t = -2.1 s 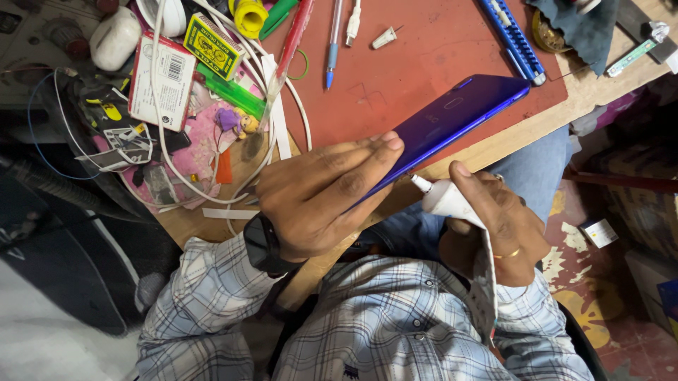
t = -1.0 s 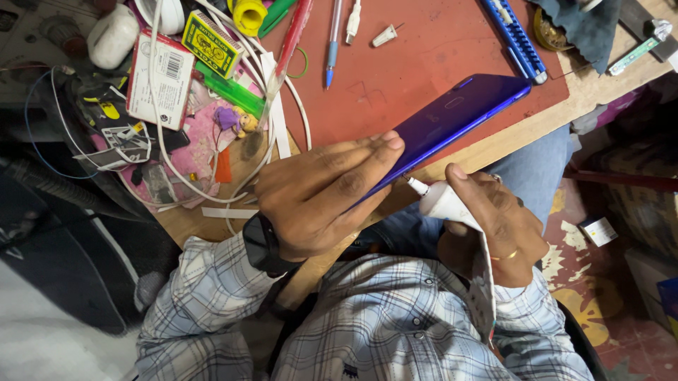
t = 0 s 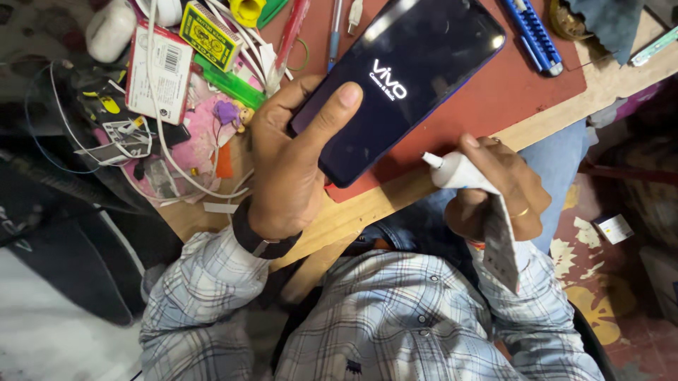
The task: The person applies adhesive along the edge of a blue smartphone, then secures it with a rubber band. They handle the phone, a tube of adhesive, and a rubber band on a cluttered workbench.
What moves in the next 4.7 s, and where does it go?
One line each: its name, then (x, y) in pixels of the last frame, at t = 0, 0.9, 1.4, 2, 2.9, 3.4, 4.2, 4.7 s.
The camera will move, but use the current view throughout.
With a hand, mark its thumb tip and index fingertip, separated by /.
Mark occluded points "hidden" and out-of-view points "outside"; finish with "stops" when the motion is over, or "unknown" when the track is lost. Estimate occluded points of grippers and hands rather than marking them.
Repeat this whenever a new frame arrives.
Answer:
blue smartphone: (394, 83) (398, 80) (398, 84) (397, 91) (394, 100) (392, 105) (391, 109) (390, 111)
white adhesive tube: (485, 201) (483, 177) (481, 174) (483, 178) (482, 183) (490, 179) (494, 181) (498, 179)
left hand: (348, 90)/(356, 94) (354, 86)/(363, 85) (352, 90)/(358, 94) (356, 98)/(361, 93) (353, 106)/(356, 103) (352, 113)/(352, 111) (350, 117)/(351, 115) (352, 117)/(352, 117)
right hand: (462, 172)/(473, 136) (455, 149)/(473, 120) (452, 153)/(473, 119) (456, 157)/(471, 125) (455, 161)/(473, 129) (467, 162)/(484, 128) (469, 164)/(483, 131) (478, 159)/(491, 125)

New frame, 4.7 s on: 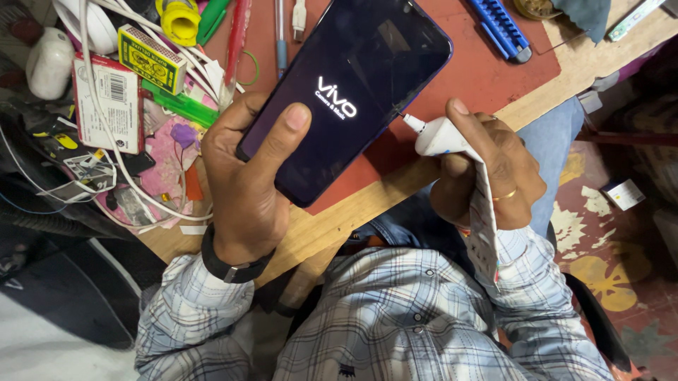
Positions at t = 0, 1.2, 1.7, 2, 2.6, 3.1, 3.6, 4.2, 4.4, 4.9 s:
blue smartphone: (343, 98) (346, 103) (348, 102) (350, 101) (352, 101) (352, 105) (354, 105) stops
white adhesive tube: (474, 164) (432, 202) (438, 200) (440, 200) (438, 204) (444, 199) (439, 207) (441, 208) (435, 212) (444, 206)
left hand: (297, 110)/(303, 110) (290, 124)/(302, 119) (292, 124)/(305, 118) (292, 121)/(305, 116) (296, 122)/(310, 119) (295, 124)/(307, 119) (297, 125)/(310, 119) (297, 126)/(310, 121) (298, 129)/(311, 129) (300, 130)/(310, 130)
right hand: (449, 144)/(460, 103) (403, 179)/(410, 150) (405, 174)/(415, 147) (405, 176)/(419, 148) (405, 172)/(414, 152) (415, 176)/(423, 148) (409, 178)/(418, 157) (409, 176)/(415, 155) (411, 175)/(411, 161) (420, 173)/(418, 155)

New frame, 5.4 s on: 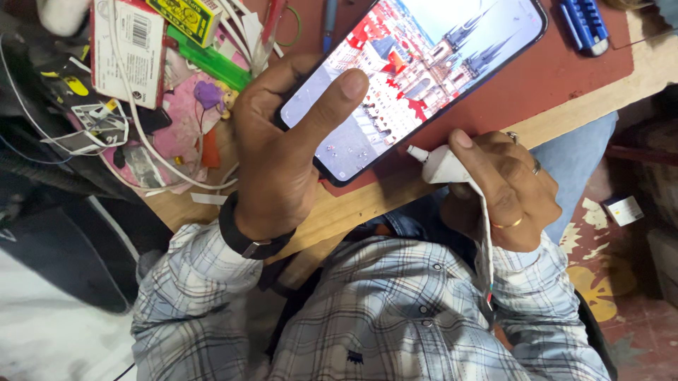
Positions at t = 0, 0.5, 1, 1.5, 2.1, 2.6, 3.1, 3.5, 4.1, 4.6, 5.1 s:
blue smartphone: (411, 66) (417, 66) (401, 67) (406, 82) (407, 100) (432, 102) stops
white adhesive tube: (475, 189) (469, 196) (672, 206) outside outside outside outside (668, 279) (637, 309) (649, 315) outside
small white tube cap: hidden hidden hidden (403, 20) (403, 20) (403, 20) (429, 9) (488, 228) (530, 301) (545, 304) (550, 293)
left hand: (349, 84)/(356, 92) (353, 82)/(356, 93) (363, 91)/(363, 85) (399, 125)/(372, 73) (401, 157)/(358, 80) (417, 152)/(385, 87) (464, 44)/(474, 25) (534, 298)/(556, 281) outside/(599, 371) (576, 376)/(619, 377) (558, 360)/(614, 366)
right hand: (449, 159)/(460, 133) (441, 157)/(449, 140) (655, 187)/(594, 122) outside outside outside outside (647, 266)/(615, 224) (616, 296)/(582, 260) (625, 300)/(596, 266) outside/(664, 315)

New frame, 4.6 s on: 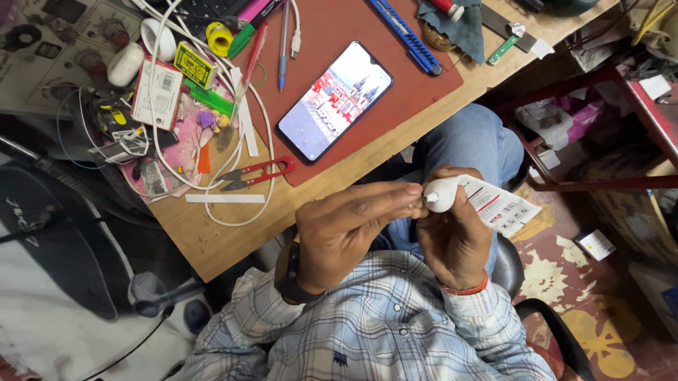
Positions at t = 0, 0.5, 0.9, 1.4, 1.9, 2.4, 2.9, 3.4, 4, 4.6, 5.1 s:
blue smartphone: (335, 102) (335, 102) (335, 102) (335, 102) (335, 102) (335, 102) (335, 102) (335, 102) (359, 79) (358, 76) (353, 70)
white adhesive tube: (482, 202) (503, 216) (479, 224) (478, 233) (463, 214) (394, 6) outside hidden hidden hidden outside
small white tube cap: (411, 204) (417, 199) (411, 198) (409, 191) (422, 179) (334, 61) outside hidden hidden hidden outside
left hand: (400, 207)/(410, 186) (397, 209)/(413, 187) (401, 216)/(412, 195) (406, 209)/(421, 181) (406, 204)/(426, 158) (350, 75)/(319, 15) outside (382, 65)/(364, 19) (380, 80)/(357, 22) (382, 78)/(361, 18) (362, 73)/(342, 21)
right hand: (463, 192)/(444, 176) (485, 204)/(472, 184) (440, 201)/(434, 182) (446, 195)/(454, 184) (446, 182)/(450, 173) (540, 185)/(491, 155) (642, 214)/(623, 208) outside/(610, 219) (590, 168)/(588, 163) (574, 159)/(569, 155) (533, 16)/(517, 71)

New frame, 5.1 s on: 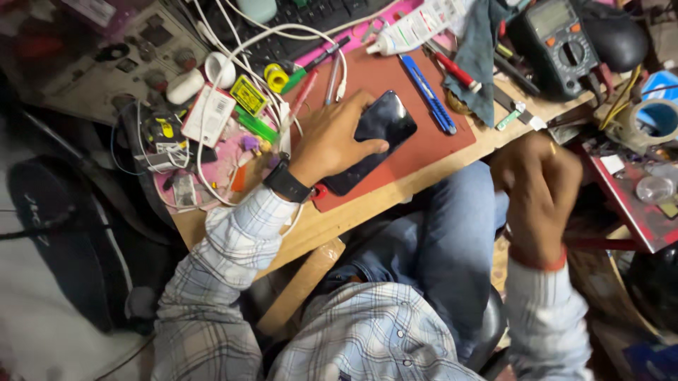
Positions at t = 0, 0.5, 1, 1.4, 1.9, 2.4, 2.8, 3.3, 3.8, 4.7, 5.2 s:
blue smartphone: (369, 140) (358, 134) (373, 127) (388, 133) (389, 139) (371, 115) (356, 93) (341, 84) (347, 84) (367, 80) (333, 112)
yellow rubber band: hidden hidden outside (395, 56) (390, 72) (372, 78) (354, 100) (337, 99) (341, 91) (493, 11) (466, 132)
left hand: (383, 148)/(372, 108) (371, 131)/(357, 102) (377, 108)/(370, 88) (387, 120)/(367, 49) (389, 121)/(378, 62) (372, 93)/(363, 53) (345, 67)/(329, 31) (321, 52)/(312, 24) (327, 52)/(318, 21) (357, 61)/(348, 26) (310, 106)/(298, 64)
right hand: (517, 137)/(505, 169) (309, 8)/(319, 1) outside (409, 63)/(404, 46) (405, 75)/(394, 59) (418, 152)/(396, 124) (388, 202)/(372, 174) (372, 208)/(354, 166) (367, 202)/(358, 171) (502, 13)/(490, 38) (473, 135)/(459, 121)

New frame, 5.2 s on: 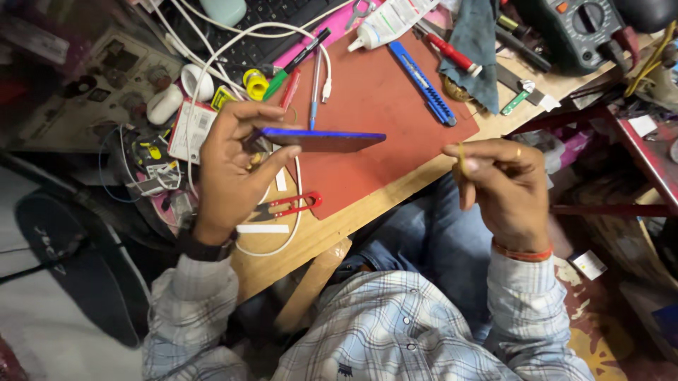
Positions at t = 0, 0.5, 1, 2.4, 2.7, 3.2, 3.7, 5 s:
blue smartphone: (323, 139) (318, 148) (356, 140) (360, 137) (358, 138) (346, 123) (350, 118) (365, 153)
yellow rubber band: (462, 160) (383, 135) (412, 132) (397, 149) (394, 143) (398, 134) (421, 110) (376, 137)
left hand: (294, 149)/(275, 111) (299, 161)/(291, 143) (344, 149)/(341, 132) (372, 148)/(399, 112) (372, 148)/(389, 115) (343, 117)/(333, 86) (336, 109)/(323, 72) (354, 141)/(347, 110)
right hand: (469, 163)/(454, 148) (368, 148)/(372, 127) (395, 138)/(400, 125) (387, 140)/(401, 126) (374, 154)/(398, 122) (434, 156)/(457, 158) (544, 133)/(546, 124) (411, 178)/(427, 181)

